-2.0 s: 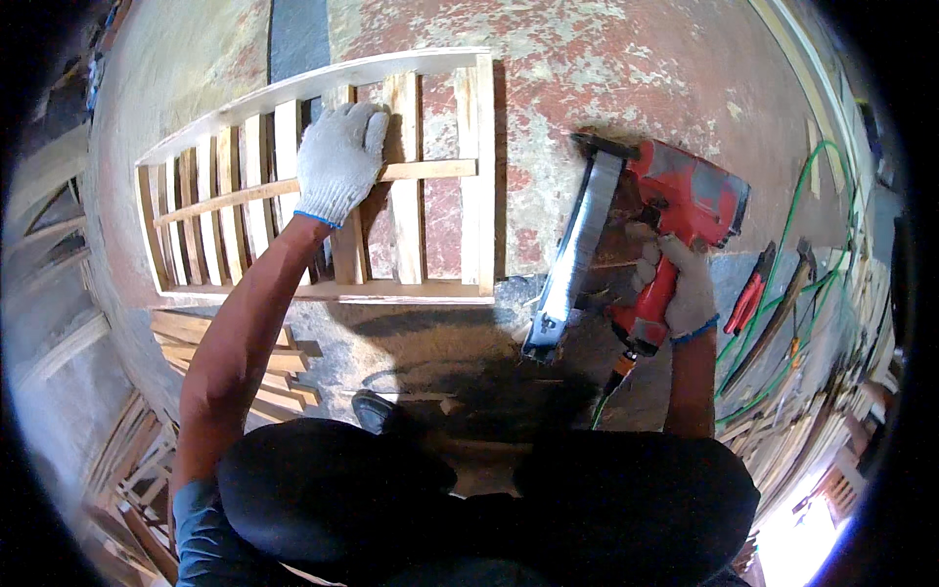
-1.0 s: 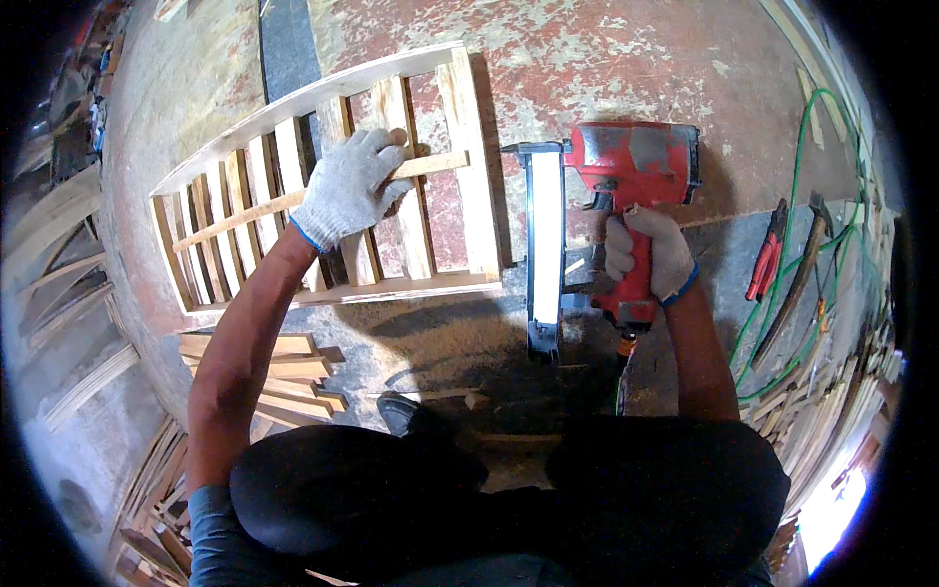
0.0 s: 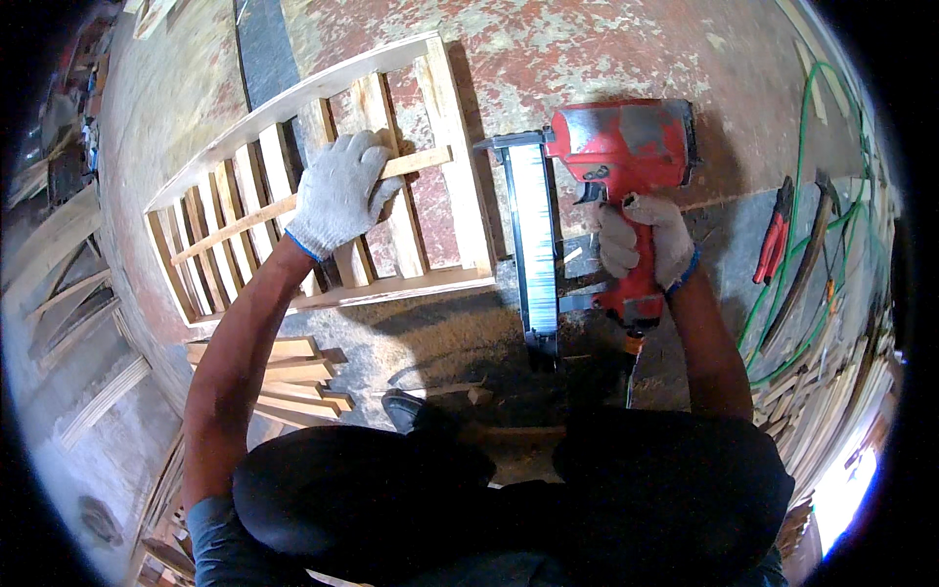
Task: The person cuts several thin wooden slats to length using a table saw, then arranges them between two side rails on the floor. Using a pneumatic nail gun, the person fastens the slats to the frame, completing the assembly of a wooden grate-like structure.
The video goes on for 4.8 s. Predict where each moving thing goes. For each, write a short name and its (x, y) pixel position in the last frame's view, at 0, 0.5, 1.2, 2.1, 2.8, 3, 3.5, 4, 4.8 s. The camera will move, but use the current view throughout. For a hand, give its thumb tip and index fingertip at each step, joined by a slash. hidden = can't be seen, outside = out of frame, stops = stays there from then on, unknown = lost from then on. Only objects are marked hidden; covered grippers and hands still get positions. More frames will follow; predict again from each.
slatted wooden frame: (292, 198) (292, 197) (291, 198) (293, 196) (295, 195) (294, 197) (276, 208) (251, 227) (266, 210)
left hand: (392, 182)/(383, 153) (391, 180)/(384, 153) (391, 182)/(382, 154) (389, 180)/(384, 153) (392, 184)/(380, 156) (390, 185)/(383, 155) (405, 181)/(389, 155) (265, 306)/(251, 296) (295, 299)/(317, 284)
right hand: (637, 203)/(618, 219) (634, 201)/(632, 235) (633, 199)/(621, 226) (632, 200)/(635, 237) (633, 200)/(633, 234) (630, 202)/(630, 235) (652, 208)/(624, 191) (576, 207)/(578, 204) (494, 211)/(545, 214)

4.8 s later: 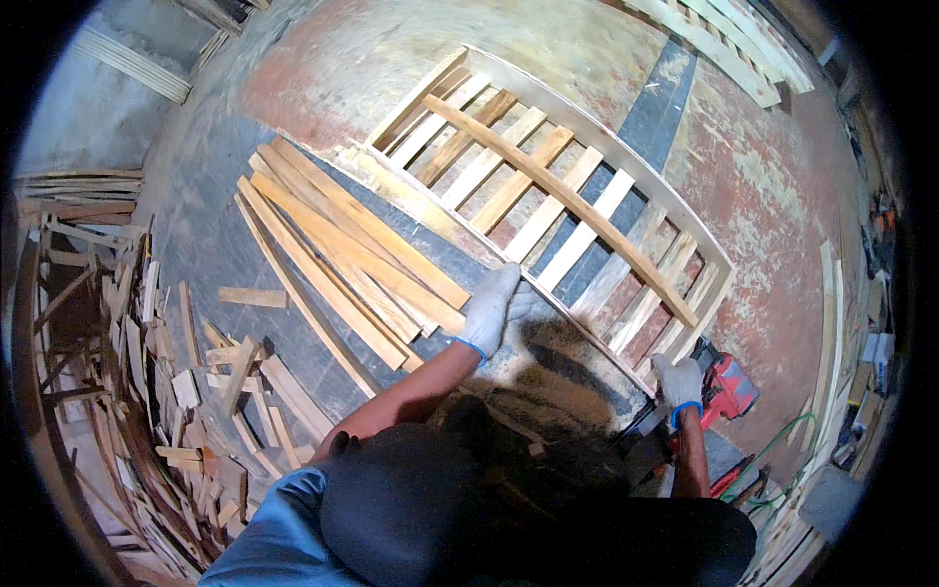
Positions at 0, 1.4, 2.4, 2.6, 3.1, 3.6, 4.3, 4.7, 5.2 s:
slatted wooden frame: (555, 194) (574, 242) (679, 202) (671, 187) (663, 150) (636, 175) (608, 204) (609, 210) (614, 214)
left hand: (513, 266)/(522, 273) (460, 239)/(480, 243) (623, 125)/(610, 112) (618, 139)/(610, 123) (643, 159)/(631, 149) (642, 230)/(630, 204) (430, 134)/(424, 134) (435, 118)/(444, 141) (618, 184)/(626, 157)
right hand: (656, 356)/(665, 379) (622, 413)/(628, 406) (747, 337)/(745, 324) (744, 303)/(741, 304) (725, 290)/(727, 289) (742, 307)/(741, 305) (741, 291)/(758, 288) (737, 287)/(745, 287) (738, 282)/(739, 280)

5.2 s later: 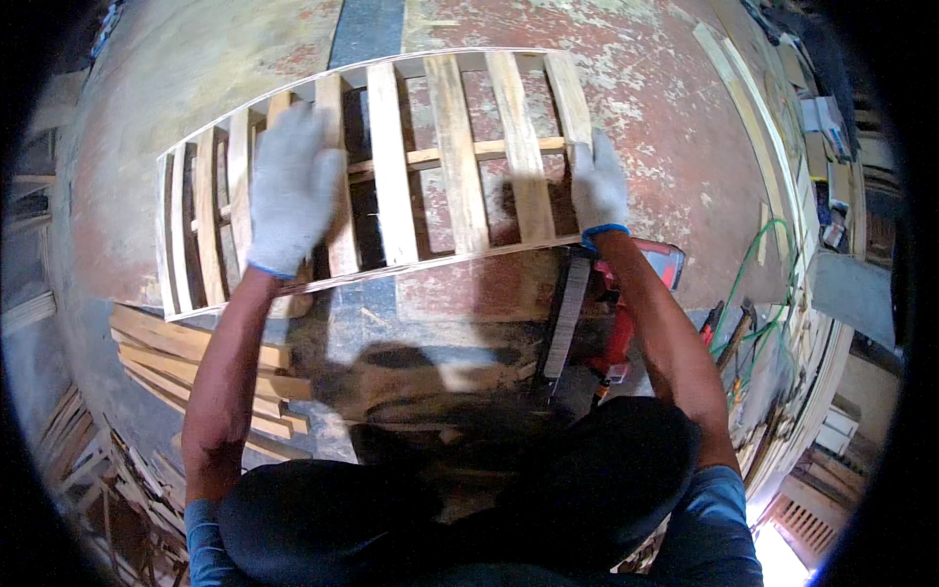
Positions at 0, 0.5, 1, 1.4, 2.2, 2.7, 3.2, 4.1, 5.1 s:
slatted wooden frame: (370, 164) (389, 159) (380, 165) (366, 173) (333, 175) (349, 177) (352, 180) (343, 181) (338, 180)
red pneumatic nail gun: (616, 304) (616, 304) (637, 299) (698, 274) (670, 242) (677, 180) (656, 174) (654, 157) (604, 153)
left hand: (319, 155)/(308, 118) (411, 177)/(405, 141) (423, 160)/(413, 143) (431, 159)/(421, 139) (366, 127)/(337, 96) (359, 145)/(333, 105) stops
right hand: (580, 138)/(586, 129) (656, 279)/(670, 266) (633, 323)/(632, 313) (698, 330)/(696, 333) (680, 255)/(686, 273) (688, 189)/(695, 208) (673, 171)/(680, 204) (669, 173)/(681, 196) (621, 174)/(639, 200)

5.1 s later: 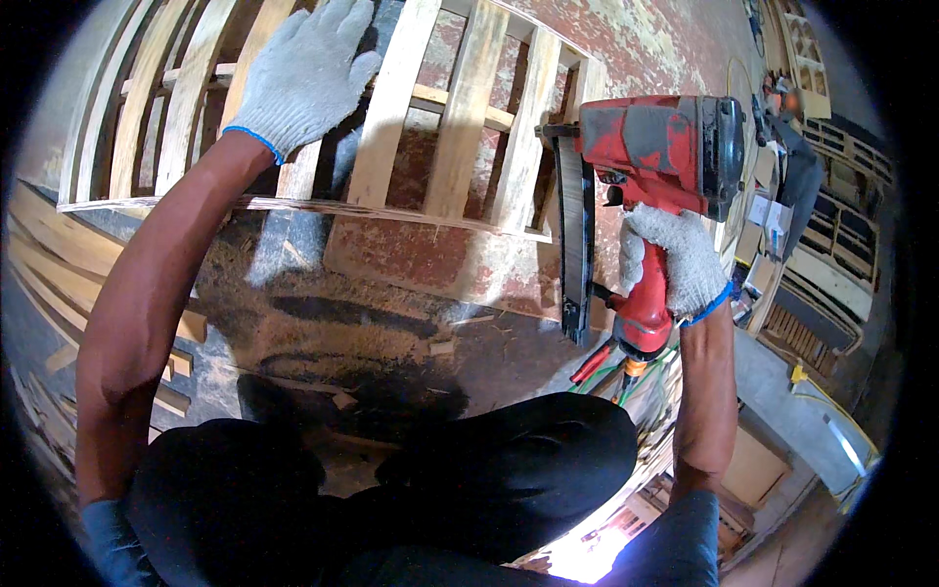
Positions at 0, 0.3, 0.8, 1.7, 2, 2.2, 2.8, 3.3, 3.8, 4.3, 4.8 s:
slatted wooden frame: (320, 82) (320, 81) (323, 81) (321, 79) (322, 76) (322, 74) (325, 64) (450, 164) stops
red pneumatic nail gun: (646, 191) (643, 192) (638, 195) (601, 159) (601, 146) (592, 143) (591, 172) (661, 259) (663, 254) (663, 237) (660, 241)
left hand: (366, 51)/outside (368, 48)/outside (369, 49)/outside (378, 47)/(371, 2) (379, 47)/(371, 1) (375, 50)/(365, 9) (91, 79)/(99, 78) (228, 167)/(236, 182) (217, 187)/(235, 178) (216, 187)/(239, 183) (222, 185)/(246, 183)
right hand: (630, 207)/(633, 235) (635, 206)/(636, 239) (618, 208)/(611, 230) (588, 167)/(593, 208) (584, 171)/(591, 214) (573, 179)/(587, 227) (573, 188)/(575, 217) (648, 269)/(649, 294) (655, 263)/(650, 283) (651, 247)/(653, 278) (651, 248)/(651, 277)

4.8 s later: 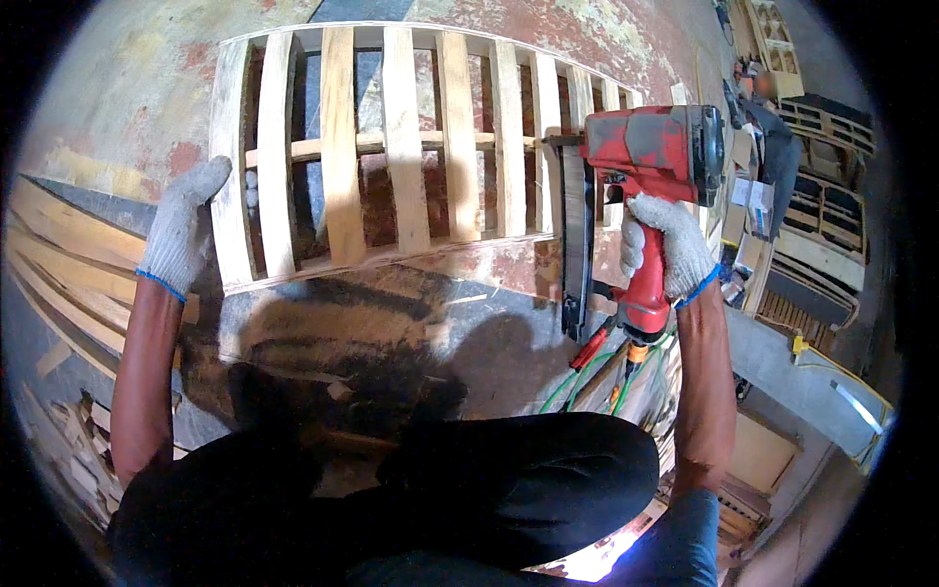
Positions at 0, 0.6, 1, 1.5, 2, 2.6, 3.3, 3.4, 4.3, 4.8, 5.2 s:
slatted wooden frame: (436, 141) (433, 139) (434, 140) (431, 141) (431, 135) (430, 135) (407, 132) (406, 136) (358, 137) stops
red pneumatic nail gun: (640, 188) (624, 179) (626, 171) (618, 174) (594, 177) (579, 179) (533, 176) (527, 176) (479, 163) (485, 141) (472, 130)
left hand: (220, 160)/(242, 163) (222, 165)/(237, 165) (219, 167)/(231, 170) (218, 169)/(228, 168) (228, 159)/(242, 164) (228, 163)/(239, 169) (233, 154)/(246, 167) (237, 156)/(242, 176) (233, 153)/(254, 165) (238, 165)/(247, 175) (240, 166)/(251, 175)
right hand: (632, 196)/(637, 224) (625, 190)/(631, 228) (628, 203)/(640, 235) (611, 197)/(622, 231) (588, 196)/(596, 237) (566, 207)/(562, 241) (522, 199)/(528, 237) (514, 198)/(522, 242) (467, 196)/(482, 240) (484, 179)/(506, 227) (477, 197)/(518, 232)

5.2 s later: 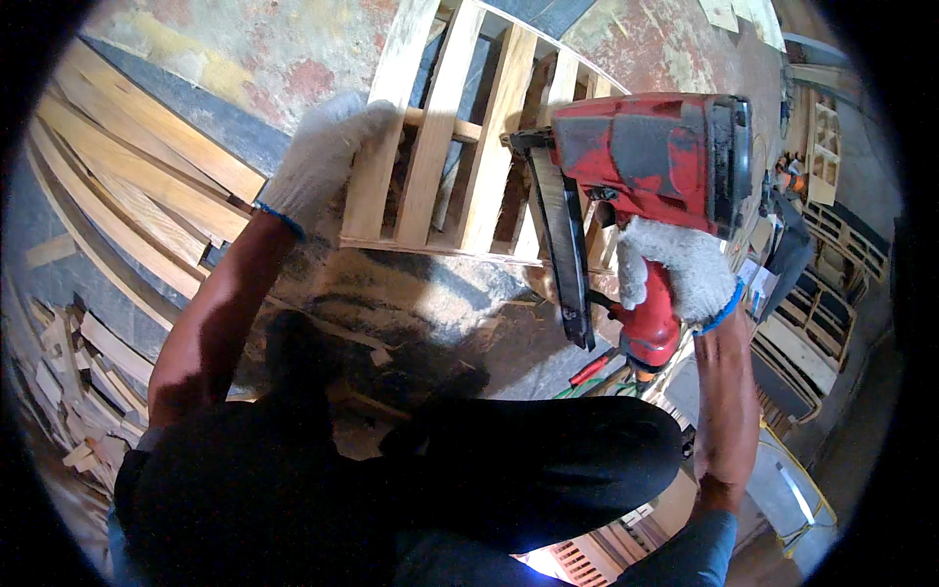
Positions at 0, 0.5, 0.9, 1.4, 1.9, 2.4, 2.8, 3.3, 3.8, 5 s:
slatted wooden frame: (518, 141) (495, 129) (484, 129) (474, 129) (473, 126) (462, 123) (486, 124) (454, 128) (456, 126) (571, 172)
red pneumatic nail gun: (634, 194) (611, 194) (591, 182) (578, 187) (578, 184) (564, 162) (579, 170) (564, 159) (559, 123) (621, 358)
left hand: (384, 113)/(385, 124) (391, 102)/(388, 122) (394, 110)/(382, 121) (381, 154)/(369, 170) (380, 123)/(386, 118) (386, 110)/(396, 123) (409, 133)/(390, 138) (393, 137)/(369, 173) (401, 138)/(379, 169) (371, 92)/(388, 77)
right hand: (623, 247)/(635, 280) (600, 231)/(599, 277) (581, 216)/(584, 264) (557, 233)/(555, 286) (553, 225)/(544, 271) (548, 212)/(558, 277) (545, 219)/(554, 271) (547, 210)/(551, 254) (552, 193)/(572, 232) (592, 374)/(596, 372)

